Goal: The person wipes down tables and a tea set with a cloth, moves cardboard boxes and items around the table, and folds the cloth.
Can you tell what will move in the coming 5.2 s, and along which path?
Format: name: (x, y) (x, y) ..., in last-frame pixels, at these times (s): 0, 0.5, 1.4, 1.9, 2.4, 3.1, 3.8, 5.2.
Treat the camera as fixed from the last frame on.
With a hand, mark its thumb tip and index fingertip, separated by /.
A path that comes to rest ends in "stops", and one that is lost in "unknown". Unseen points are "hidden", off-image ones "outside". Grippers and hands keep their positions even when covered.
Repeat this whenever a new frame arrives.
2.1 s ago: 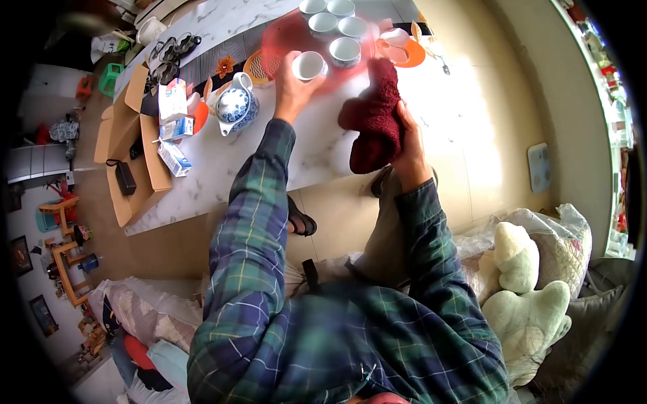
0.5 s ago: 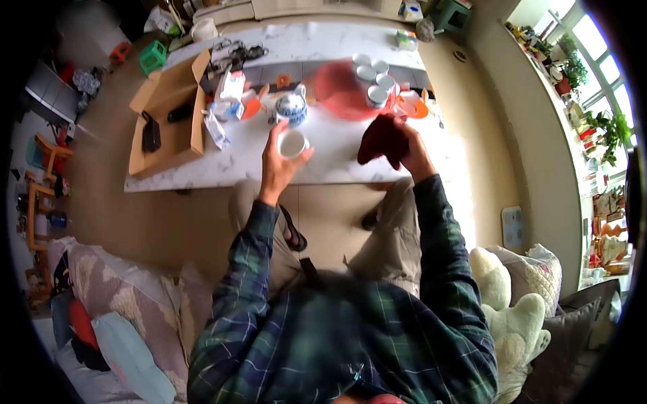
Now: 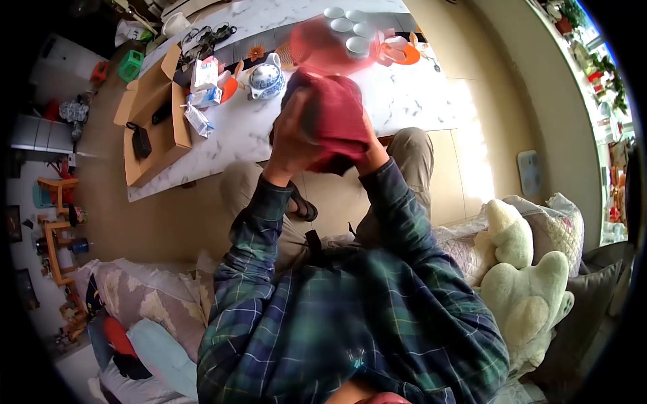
dark red cloth: (334, 119) (346, 119) (346, 122) (338, 127) (337, 125) (352, 105) (353, 102) (346, 107)
blue and white teacup: (287, 119) (321, 120) (312, 81) (335, 57) stops
blue and white teacup: (357, 46) (357, 46) (357, 46) (357, 46) (359, 47) (325, 83) (345, 94) (352, 53)
left hand: (335, 132)/(313, 87) (346, 142)/(301, 89) (326, 82)/(306, 60) (347, 63)/(334, 42) (363, 56)/(348, 31) (339, 94)/(323, 64) (354, 104)/(343, 66) (365, 43)/(372, 20)
right hand: (328, 97)/(314, 82) (328, 124)/(338, 93) (336, 136)/(333, 119) (323, 132)/(319, 116) (323, 128)/(319, 112) (359, 92)/(337, 89) (353, 80)/(342, 86) (343, 92)/(338, 89)

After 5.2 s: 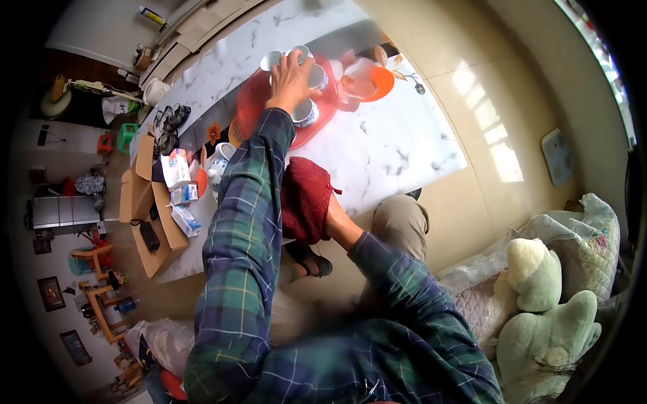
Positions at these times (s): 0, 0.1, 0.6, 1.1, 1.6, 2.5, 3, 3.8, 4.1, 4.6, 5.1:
dark red cloth: (305, 199) (307, 198) (286, 214) (309, 204) (300, 211) (308, 206) (312, 207) (296, 201) (295, 196) (307, 206) (294, 215)
blue and white teacup: (315, 77) (309, 68) (294, 125) (277, 200) (292, 149) (318, 73) (321, 85) stops
blue and white teacup: (281, 80) (281, 80) (281, 80) (281, 80) (281, 80) (281, 80) (281, 80) (244, 102) (287, 219) (279, 206) (279, 86)
left hand: (315, 90)/(313, 56) (311, 86)/(304, 53) (284, 222)/(271, 188) (292, 200)/(262, 178) (275, 207)/(268, 171) (331, 80)/(301, 58) (336, 95)/(309, 71) (260, 106)/(231, 88) (298, 224)/(271, 197) (293, 209)/(260, 186) (291, 84)/(265, 75)
right hand: (294, 184)/(291, 175) (307, 169)/(296, 166) (280, 194)/(279, 179) (289, 188)/(279, 178) (286, 188)/(277, 185) (290, 186)/(296, 199) (292, 187)/(291, 197) (313, 163)/(293, 165) (294, 184)/(283, 186) (293, 196)/(288, 188) (283, 204)/(284, 201)

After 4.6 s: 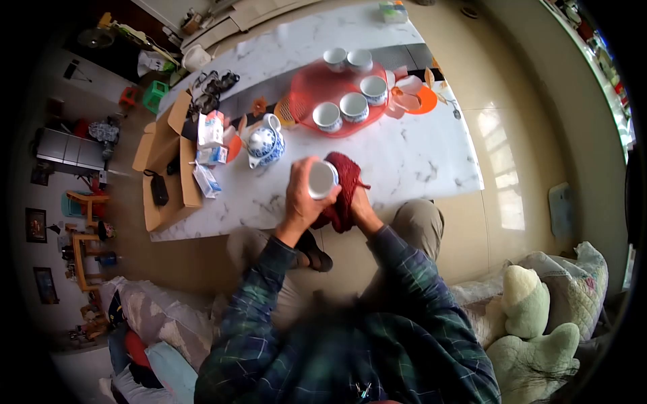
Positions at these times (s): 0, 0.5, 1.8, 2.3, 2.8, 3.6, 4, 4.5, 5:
dark red cloth: (343, 189) (331, 193) (342, 189) (339, 182) (338, 190) (333, 186) (351, 173) (333, 183) (336, 185)
blue and white teacup: (321, 180) (338, 78) stops
blue and white teacup: (360, 60) (360, 60) (327, 197) (327, 139) (374, 63) (371, 68) stops
blue and white teacup: (335, 59) (335, 59) (335, 59) (335, 59) (335, 59) (327, 50) (318, 145) (309, 88) (344, 58)
left hand: (336, 184)/(314, 154) (349, 80)/(327, 65) (325, 212)/(337, 183) (323, 157)/(327, 126) (382, 72)/(372, 49) (329, 59)/(329, 30) (327, 159)/(314, 119) (328, 94)/(301, 70) (354, 65)/(334, 43)
right hand: (333, 176)/(328, 168) (325, 179)/(324, 178) (342, 174)/(334, 168) (341, 164)/(337, 162) (328, 171)/(326, 168) (333, 171)/(332, 167) (353, 158)/(337, 148) (334, 168)/(336, 159) (334, 178)/(338, 169)

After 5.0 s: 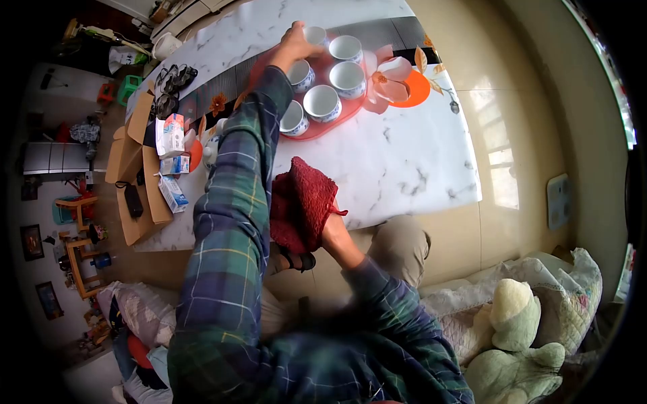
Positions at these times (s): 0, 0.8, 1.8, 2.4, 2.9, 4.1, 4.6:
dark red cloth: (302, 205) (299, 209) (300, 205) (419, 165) (373, 22) (290, 5) (228, 113)
blue and white teapot: (216, 156) (216, 156) (274, 77) stops
left hand: (325, 46)/(301, 21) (216, 142)/(211, 106) (289, 72)/(261, 40) (262, 200)/(251, 179) (262, 198)/(254, 183) (232, 129)/(222, 113) (193, 129)/(188, 123)
right hand: (299, 199)/(306, 183) (295, 199)/(295, 188) (296, 198)/(298, 180) (409, 169)/(418, 144) (370, 31)/(373, 6) (281, 12)/outside (224, 137)/(219, 114)

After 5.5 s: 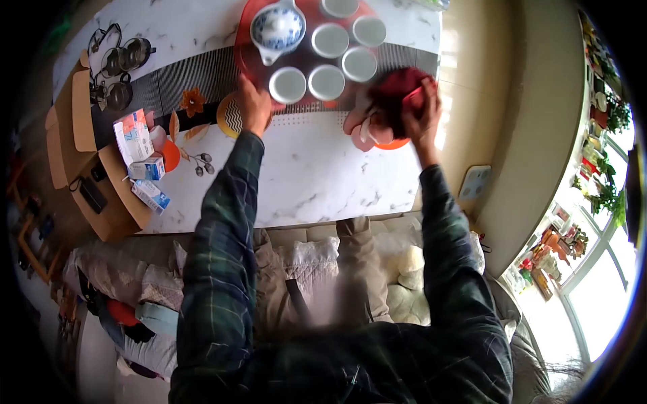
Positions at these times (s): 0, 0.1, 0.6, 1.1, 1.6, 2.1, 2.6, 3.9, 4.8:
dark red cloth: (400, 98) (416, 78) (266, 123) (201, 29) (191, 42) (180, 102) (229, 153) (383, 193) (238, 312)
blue and white teacup: (287, 86) (285, 58) (302, 30) stops
blue and white teacup: (326, 82) (325, 59) (338, 33) stops
blue and white teacup: (359, 64) (360, 46) (372, 24) stops
blue and white teacup: (330, 40) (334, 21) outside stops
blue and white teacup: (369, 31) (374, 17) outside stops
blue and white teacup: (339, 6) outside outside stops
blue and white teapot: (278, 28) (283, 15) outside stops
red plastic tray: (308, 48) (307, 31) outside stops
blue and white milk carton: (151, 195) (151, 195) (151, 195) (151, 195) (151, 195) (151, 195) (142, 169) (224, 319) (184, 344)
blue and white milk carton with straw: (147, 169) (147, 169) (147, 169) (147, 169) (147, 169) (147, 169) (133, 164) (235, 319) hidden
left hand: (266, 81)/(254, 71) (261, 56)/(253, 44) (227, 70)/(211, 72) (188, 144)/(171, 133) (191, 141)/(174, 133) (162, 217)/(138, 212) (150, 169)/(122, 183) (238, 326)/(209, 318) (186, 347)/(172, 352)
right hand: (401, 103)/(421, 78) (411, 77)/(433, 61) (279, 155)/(262, 130) (193, 42)/(186, 20) (196, 64)/(182, 48) (185, 126)/(168, 108) (229, 160)/(213, 138) (385, 214)/(374, 206) (246, 320)/(238, 304)

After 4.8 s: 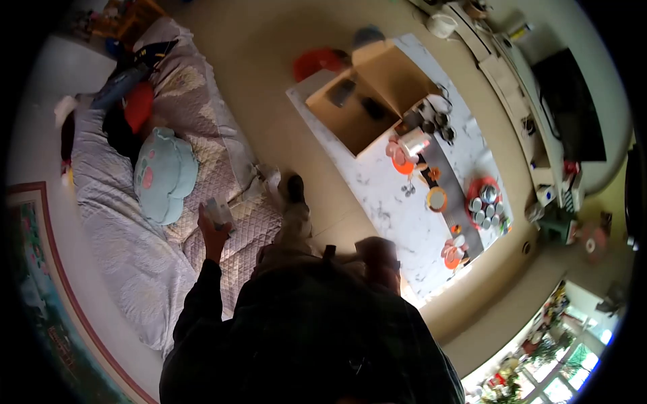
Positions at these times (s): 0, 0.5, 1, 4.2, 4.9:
dark red cloth: (377, 255) (351, 185) (341, 168) hidden outside
blue and white milk carton: (217, 214) (238, 60) (274, 33) hidden outside
left hand: (228, 220)/(202, 201) (230, 56)/(228, 47) (268, 22)/(273, 20) outside outside
right hand: (387, 262)/(384, 251) (356, 189)/(360, 183) (342, 170)/(349, 167) outside outside

